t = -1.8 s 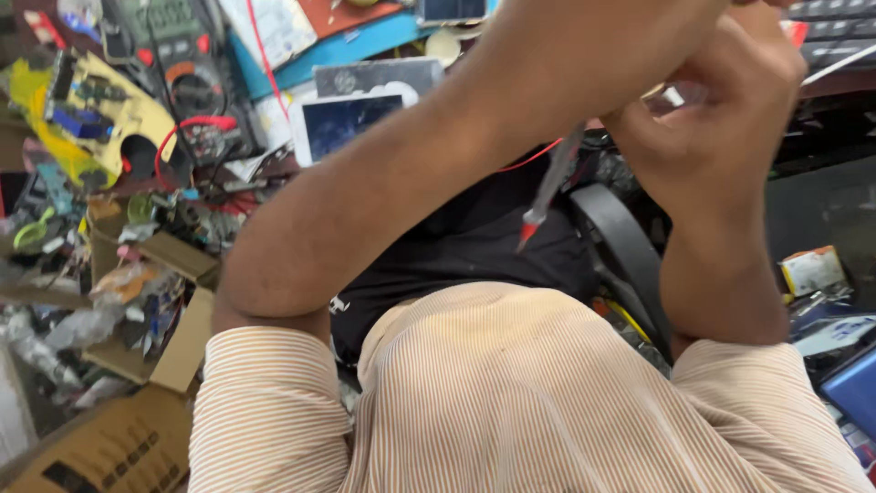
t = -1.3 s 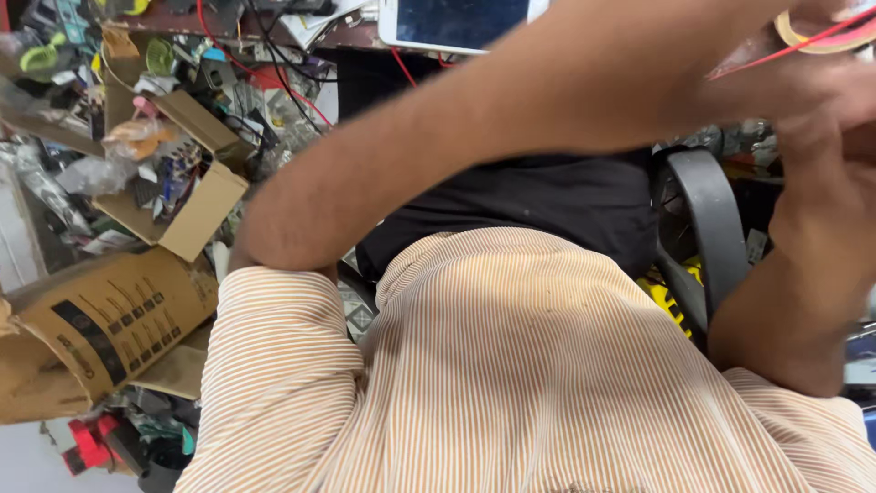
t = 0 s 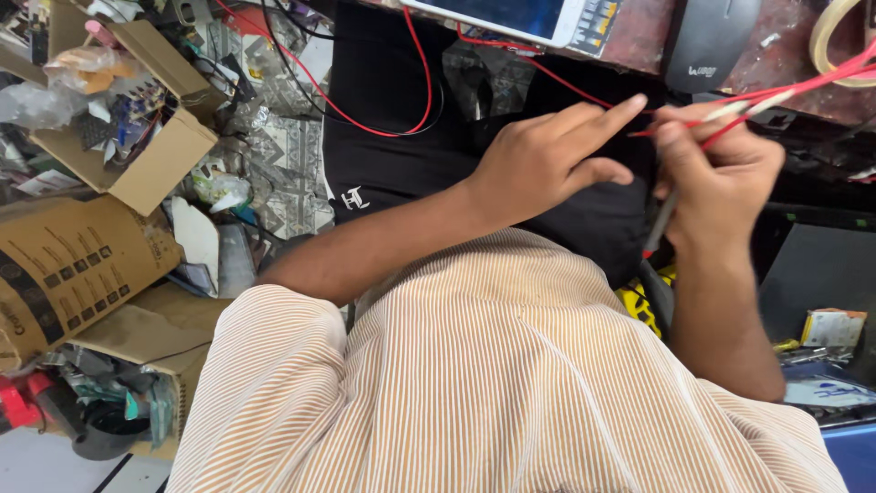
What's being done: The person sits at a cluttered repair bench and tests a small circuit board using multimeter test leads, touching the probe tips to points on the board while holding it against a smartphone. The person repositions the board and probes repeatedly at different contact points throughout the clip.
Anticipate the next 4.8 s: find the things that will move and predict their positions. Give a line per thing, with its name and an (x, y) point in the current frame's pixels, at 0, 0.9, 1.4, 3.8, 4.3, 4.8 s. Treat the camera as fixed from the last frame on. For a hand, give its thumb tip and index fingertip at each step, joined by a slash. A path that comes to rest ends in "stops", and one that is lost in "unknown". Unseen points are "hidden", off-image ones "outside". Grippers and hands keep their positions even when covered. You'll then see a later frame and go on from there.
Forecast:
red test wire with white taped tip: (719, 114) outside outside (581, 97) (581, 98) (593, 90)
white smartphone: (495, 11) (517, 1) outside hidden outside outside
small blue circuit board: (509, 45) (509, 45) (536, 61) (609, 45) (605, 56) (604, 53)
small grey printed product box: (582, 25) (603, 25) (614, 25) hidden (620, 48) (620, 43)
left hand: (624, 179)/(633, 97) outside (455, 27)/(451, 21) (555, 50)/(565, 36) (557, 54)/(566, 37) (563, 47)/(573, 31)

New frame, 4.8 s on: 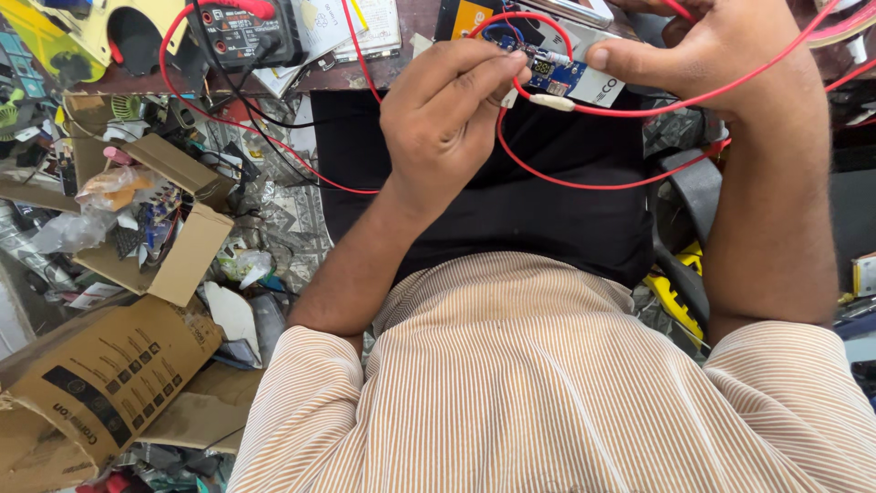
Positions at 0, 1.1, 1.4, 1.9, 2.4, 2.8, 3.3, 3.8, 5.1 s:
grey test probe with red lead: hidden (740, 235) (635, 278) (769, 254) (669, 161) (662, 149) (677, 140) (669, 148) outside
red test wire with white taped tip: (552, 101) (547, 91) (546, 86) (546, 84) (553, 71) (554, 64) (556, 65) (553, 65) (537, 48)
white smartphone: (561, 7) (547, 2) (528, 2) (527, 1) outside outside outside outside outside
small blue circuit board: (547, 70) (545, 63) (540, 66) (540, 63) (545, 59) (543, 40) (543, 38) (542, 39) (575, 45)
small grey printed product box: (567, 52) (570, 46) (569, 50) (568, 48) (572, 40) (571, 33) (567, 31) (566, 27) (575, 33)
left hand: (513, 70)/(516, 56) (506, 60)/(510, 45) (499, 52)/(499, 43) (505, 48)/(502, 44) (496, 52)/(504, 38) (498, 43)/(504, 30) (501, 39)/(502, 32) (491, 40)/(498, 33) (492, 39)/(500, 31)
right hand: (608, 68)/(630, 11) outside/(858, 154) (701, 178)/(675, 207) (639, 292)/(626, 274) (586, 92)/(603, 80) (572, 80)/(593, 79) (577, 66)/(603, 70) (574, 82)/(595, 70) (696, 232)/(724, 182)

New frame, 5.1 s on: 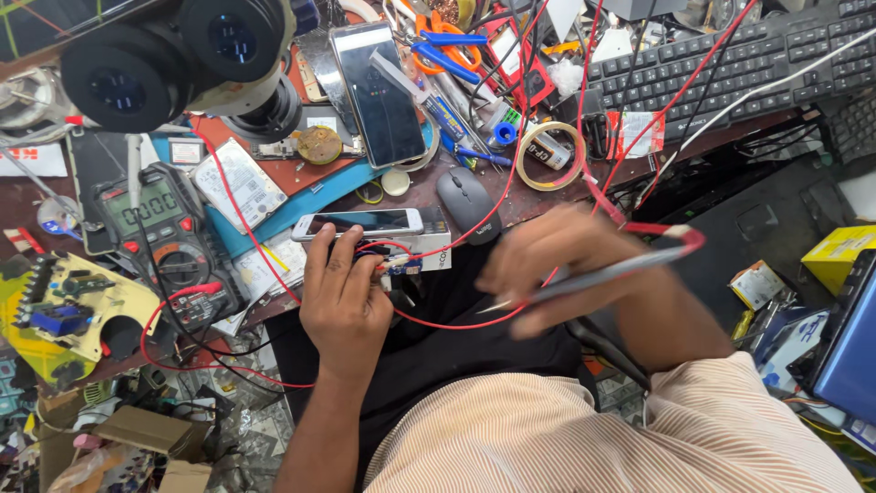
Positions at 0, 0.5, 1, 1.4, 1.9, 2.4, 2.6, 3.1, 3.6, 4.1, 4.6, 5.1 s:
grey test probe with red lead: (600, 277) (713, 185) (816, 102) (518, 313) (501, 304) (496, 301) (506, 299) (504, 294) (500, 298) (499, 302) (494, 305) (480, 315)
red test wire with white taped tip: (397, 259) (395, 265) (400, 265) (416, 251) (405, 263) (396, 268) (404, 262) (413, 259) (414, 259) (414, 260) (414, 259) (399, 262)

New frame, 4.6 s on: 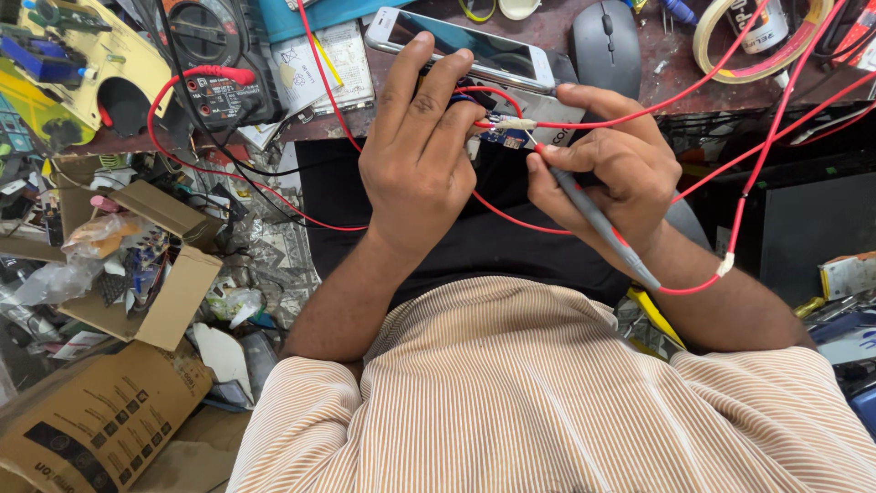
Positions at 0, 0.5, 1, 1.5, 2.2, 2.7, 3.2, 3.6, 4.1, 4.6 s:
grey test probe with red lead: (597, 219) (575, 225) (561, 233) stops
red test wire with white taped tip: (516, 123) (496, 121) stops

